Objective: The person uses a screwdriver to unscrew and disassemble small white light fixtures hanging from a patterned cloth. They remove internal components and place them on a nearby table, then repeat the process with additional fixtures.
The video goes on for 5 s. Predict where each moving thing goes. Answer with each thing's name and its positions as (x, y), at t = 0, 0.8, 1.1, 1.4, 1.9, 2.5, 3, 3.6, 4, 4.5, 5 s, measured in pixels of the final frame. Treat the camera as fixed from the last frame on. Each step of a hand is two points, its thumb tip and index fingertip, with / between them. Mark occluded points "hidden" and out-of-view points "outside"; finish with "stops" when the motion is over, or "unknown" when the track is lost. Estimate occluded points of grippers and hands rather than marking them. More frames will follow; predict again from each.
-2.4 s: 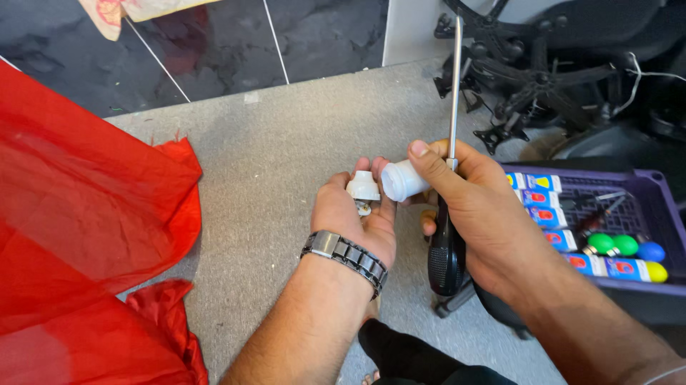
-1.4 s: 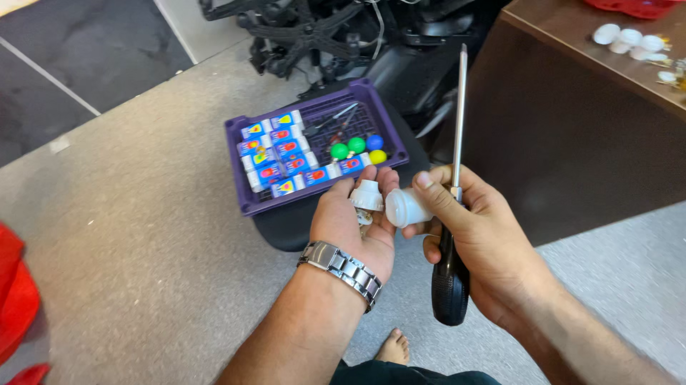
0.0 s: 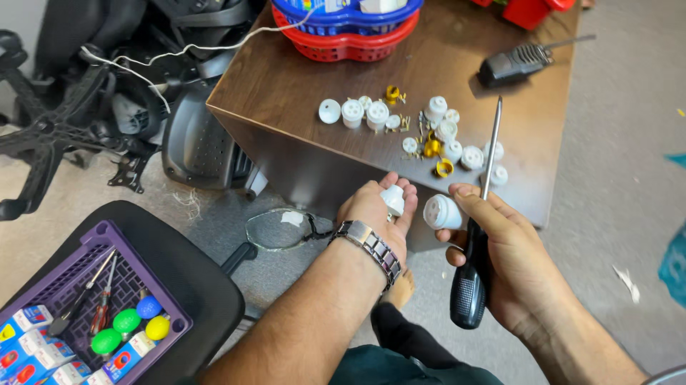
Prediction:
black-handled flathead screwdriver: (481, 209) (496, 102) (491, 91) (497, 97) (501, 99) (499, 90) (480, 104) (431, 107) (351, 175) (217, 313) outside
white dome-shaped socket cap: (393, 199) (407, 92) (404, 78) (410, 71) (410, 71) (410, 71) (410, 71) (410, 71) (410, 71) (410, 71) hidden
white cylindrical socket body: (443, 213) (471, 100) (464, 88) (471, 94) (474, 98) (426, 85) (426, 85) (426, 85) (426, 85) (426, 85) hidden
small round socket terminal insert: (391, 216) hidden hidden hidden (392, 136) (372, 129) (372, 129) (372, 129) (372, 129) (372, 129) hidden
left hand: (374, 183)/(392, 178) (380, 117)/(384, 123) (376, 115)/(377, 123) (365, 139)/(376, 140) (370, 126)/(378, 122) (362, 115)/(374, 110) (370, 113)/(378, 114) (351, 109)/(368, 107) (289, 166)/(297, 160) (131, 304)/(157, 301) outside
right hand: (462, 190)/(445, 196) (477, 90)/(465, 104) (471, 81)/(465, 91) (479, 89)/(471, 101) (476, 103)/(476, 103) (478, 94)/(471, 92) (465, 106)/(458, 106) (413, 103)/(401, 118) (325, 185)/(324, 192) (196, 348)/(201, 337) outside

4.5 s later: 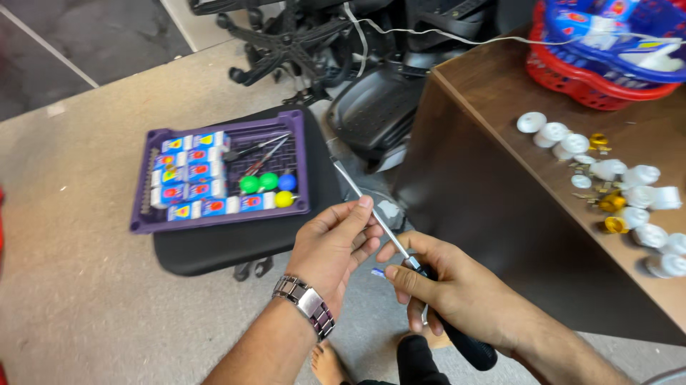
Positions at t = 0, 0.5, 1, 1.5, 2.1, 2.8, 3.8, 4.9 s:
black-handled flathead screwdriver: (413, 263) (234, 251) (24, 255) outside outside outside outside outside
left hand: (364, 200)/(369, 213) (164, 209)/(179, 221) outside outside outside outside outside outside
right hand: (384, 271)/(378, 265) (210, 274)/(227, 289) (20, 278)/(53, 286) outside outside outside outside outside

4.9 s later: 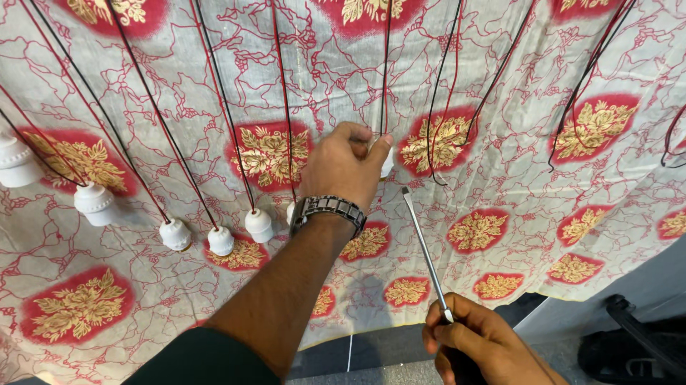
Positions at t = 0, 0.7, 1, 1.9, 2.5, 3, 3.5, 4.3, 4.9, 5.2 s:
black-handled flathead screwdriver: (447, 314) (453, 317) (437, 288) (440, 269) (431, 263) (428, 264) (436, 262) stops
white light socket with brass rim: (384, 160) (356, 141) (350, 136) (354, 143) (352, 142) (351, 142) (355, 146) (351, 143) (350, 139) (347, 138)
left hand: (387, 144)/(366, 142) (342, 126)/(347, 122) (333, 120)/(340, 117) (333, 121)/(337, 119) (334, 122)/(333, 120) (333, 118)/(333, 118) (332, 119)/(336, 122) (334, 122)/(334, 122) (328, 117)/(331, 118) (323, 115)/(327, 116)
right hand: (439, 333)/(428, 325) (458, 331)/(415, 304) (457, 289)/(414, 284) (462, 260)/(400, 270) (451, 258)/(399, 267) (446, 262)/(401, 265) (451, 266)/(416, 286) (469, 256)/(418, 271) (458, 265)/(436, 290) (461, 268)/(439, 282)

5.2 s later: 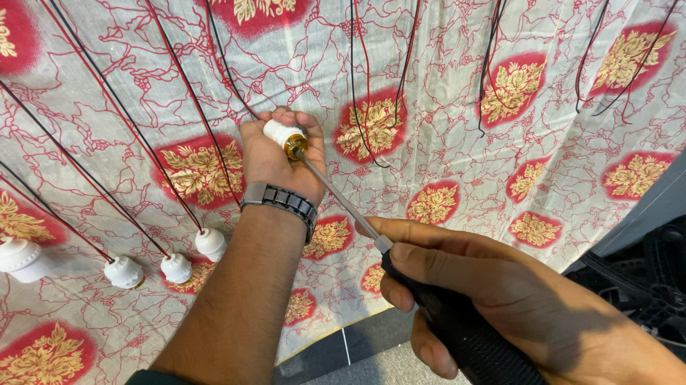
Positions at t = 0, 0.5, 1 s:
black-handled flathead screwdriver: (384, 245) (390, 241) (385, 227)
right hand: (407, 249)/(392, 265) (403, 253)/(388, 238) (404, 260)/(399, 246)

